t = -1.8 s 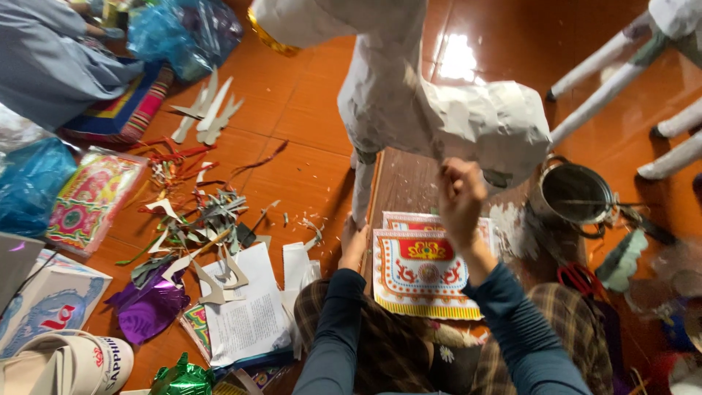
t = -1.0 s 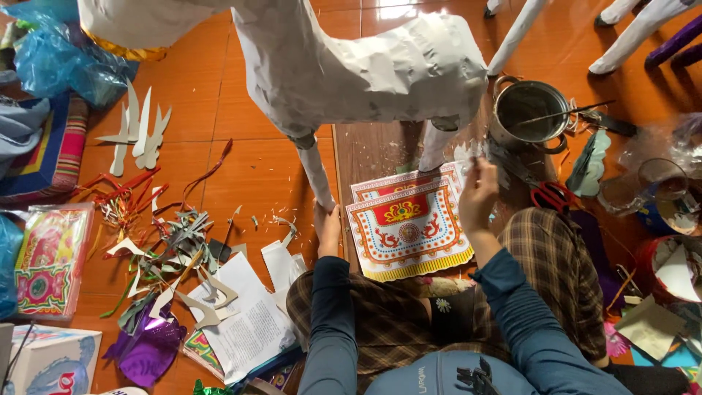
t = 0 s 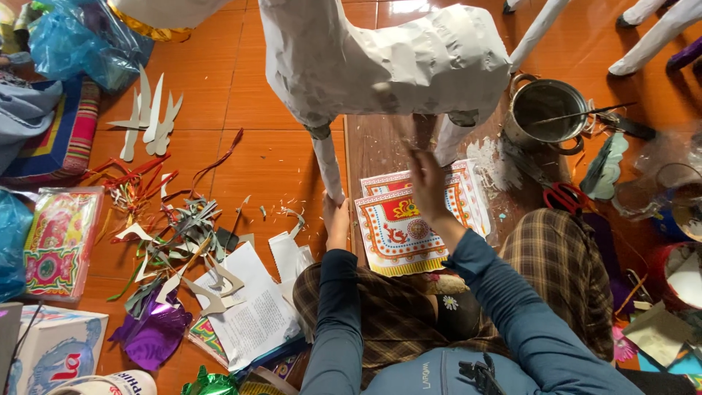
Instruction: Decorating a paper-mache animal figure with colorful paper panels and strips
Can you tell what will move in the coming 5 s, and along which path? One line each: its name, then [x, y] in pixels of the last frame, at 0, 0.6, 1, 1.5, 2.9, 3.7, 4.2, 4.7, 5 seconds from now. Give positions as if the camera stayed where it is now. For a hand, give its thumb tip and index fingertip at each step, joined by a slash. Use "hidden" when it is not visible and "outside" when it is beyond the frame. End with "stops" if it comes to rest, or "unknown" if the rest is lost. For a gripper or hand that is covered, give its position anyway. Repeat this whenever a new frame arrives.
thin wooden glue brush: [399, 129] [447, 118] [498, 109] [409, 131] [532, 186] [448, 191] hidden hidden hidden
left hand: [351, 198]/[330, 188] [349, 199]/[329, 189] [349, 198]/[326, 190] [351, 197]/[323, 191] [407, 242]/[375, 206] [408, 245]/[377, 205] [405, 245]/[374, 207] [399, 239]/[366, 202] [399, 240]/[365, 202]
right hand: [408, 158]/[405, 154] [452, 154]/[445, 149] [493, 144]/[495, 140] [443, 161]/[437, 166] [545, 190]/[540, 178] [457, 192]/[452, 191] [464, 206]/[460, 204] unknown

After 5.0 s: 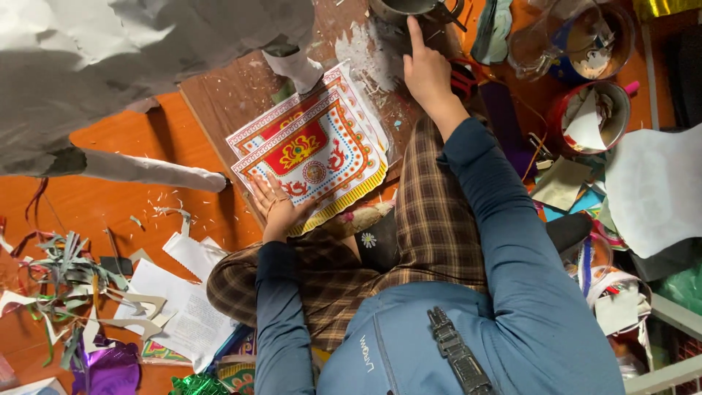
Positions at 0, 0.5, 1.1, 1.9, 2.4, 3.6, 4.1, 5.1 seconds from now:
thin wooden glue brush: hidden hidden [452, 24] [424, 7] stops
gray-green scalloped paper cutout: hidden hidden hidden [500, 17] [496, 19] [515, 3] [319, 160] [309, 180]
left hand: [317, 198]/[264, 171] [316, 198]/[266, 170] [315, 198]/[265, 170] [317, 200]/[267, 173] [317, 201]/[268, 176] [319, 198]/[270, 171] [286, 171]/[296, 169] [296, 170]/[290, 156]
right hand: [407, 51]/[412, 13] [404, 43]/[406, 4] [460, 54]/[458, 64] [502, 39]/[502, 54] [494, 42]/[504, 36] [502, 27]/[502, 31] [342, 187]/[332, 158] [324, 198]/[323, 183]

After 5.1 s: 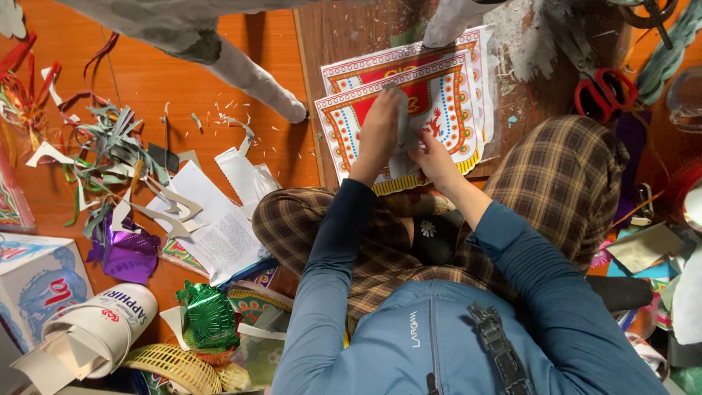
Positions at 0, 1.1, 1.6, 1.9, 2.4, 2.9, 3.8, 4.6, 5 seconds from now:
red and white patterned paper panel with yellow fringe: [397, 126] [405, 135] [404, 132] [401, 131] [396, 125] [395, 130] [398, 129] [375, 35] outside
gray-green scalloped paper cutout: [403, 126] [398, 134] [401, 128] [404, 129] [391, 137] [391, 144] hidden [373, 33] outside
left hand: [396, 110]/[398, 92] [355, 125]/[340, 106] [347, 128]/[343, 129] [367, 139]/[359, 140] [366, 149]/[363, 145] [364, 151]/[363, 145] [378, 148]/[364, 133] [220, 22]/[222, 26] outside
right hand: [407, 150]/[409, 135] [419, 185]/[420, 178] [419, 187]/[418, 173] [405, 149]/[408, 143] [387, 132]/[382, 132] [385, 135]/[383, 135] [383, 136]/[379, 132] outside outside

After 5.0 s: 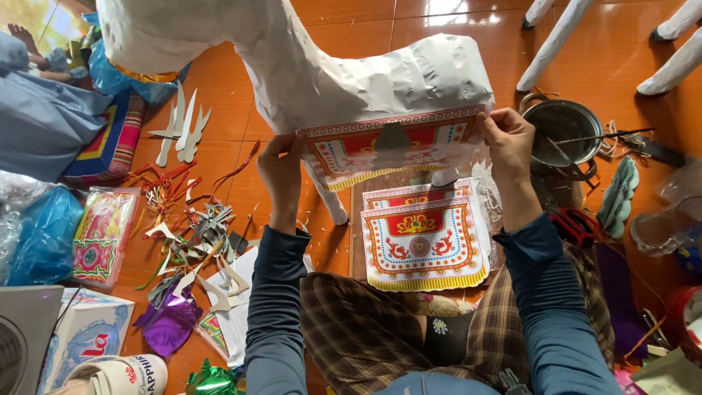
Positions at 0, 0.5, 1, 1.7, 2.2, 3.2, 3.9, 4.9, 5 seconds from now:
red and white patterned paper panel with yellow fringe: [393, 148] [397, 144] [405, 142] [403, 141] [376, 144] stops
gray-green scalloped paper cutout: [392, 146] [396, 145] [402, 148] [382, 149] [367, 150] stops
long thin white paper strips: hidden hidden hidden hidden hidden hidden [284, 238] [264, 290] [236, 268]
left hand: [306, 136]/[302, 140] [307, 132]/[303, 135] [397, 115]/[390, 91] [429, 77]/[406, 57] [315, 90]/[295, 72] [234, 221]/[225, 222] [293, 256]/[285, 256] [247, 268]/[248, 261] [216, 257]/[216, 249]
right hand: [478, 111]/[483, 118] [476, 107]/[487, 112] [477, 105]/[485, 110] [485, 108]/[490, 112] [497, 173]/[494, 161] [448, 209]/[446, 205] [445, 249]/[443, 241] stops

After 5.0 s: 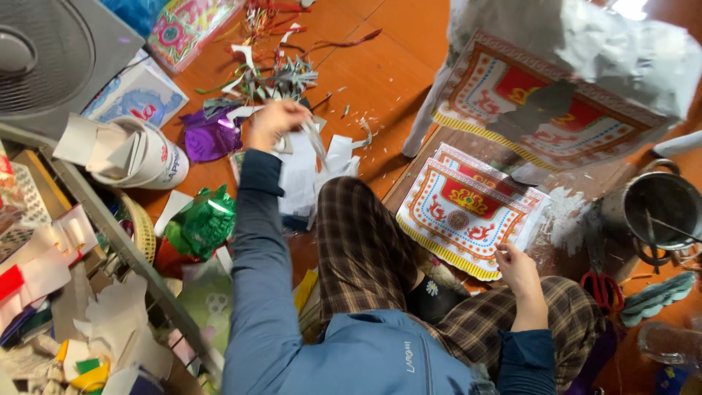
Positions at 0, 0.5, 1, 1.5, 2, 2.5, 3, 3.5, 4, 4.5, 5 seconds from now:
long thin white paper strips: [316, 143] outside outside outside hidden hidden hidden hidden hidden hidden hidden
left hand: [307, 121]/[311, 113] outside outside outside [453, 211]/[461, 212] [431, 253]/[435, 256] [432, 257]/[436, 257] [428, 251]/[431, 253] [420, 222]/[423, 226] [414, 194]/[417, 197] [420, 206]/[422, 207]
right hand: [494, 256]/[496, 250] [493, 253]/[493, 252] [491, 261]/[490, 260] [489, 262]/[488, 261] [527, 248]/[531, 252] [615, 354]/[620, 349] [590, 192]/[615, 183] [559, 169]/[591, 157] outside/[564, 393] outside outside

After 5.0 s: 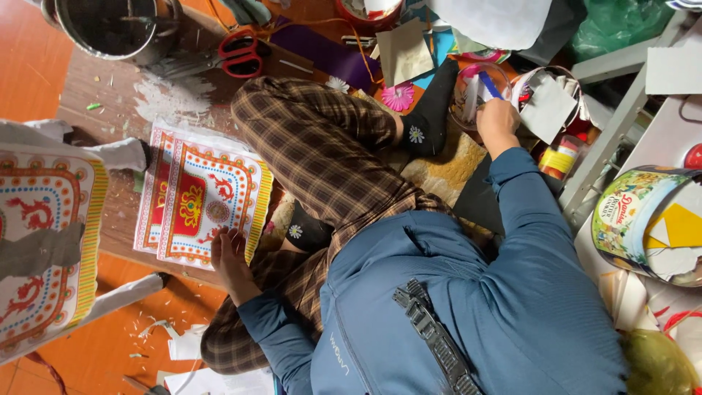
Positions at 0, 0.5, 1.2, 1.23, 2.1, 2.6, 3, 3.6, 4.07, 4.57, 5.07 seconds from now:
small printed paper piece with white back: [486, 103] [394, 137] [212, 204] [207, 204] [77, 12] [35, 142] [0, 294] outside outside outside hidden
left hand: [221, 233]/[223, 227] [231, 227]/[232, 221] [213, 207]/[197, 199] [209, 208]/[194, 201] [166, 308]/[164, 280] [167, 253]/[149, 243] [17, 310]/[6, 320] outside outside outside unknown
right hand: [480, 111]/[487, 113] [493, 88]/[500, 86] [211, 194]/[204, 189] [205, 200]/[200, 194] [81, 22]/[80, 18] [30, 134]/[20, 127] outside outside outside outside outside

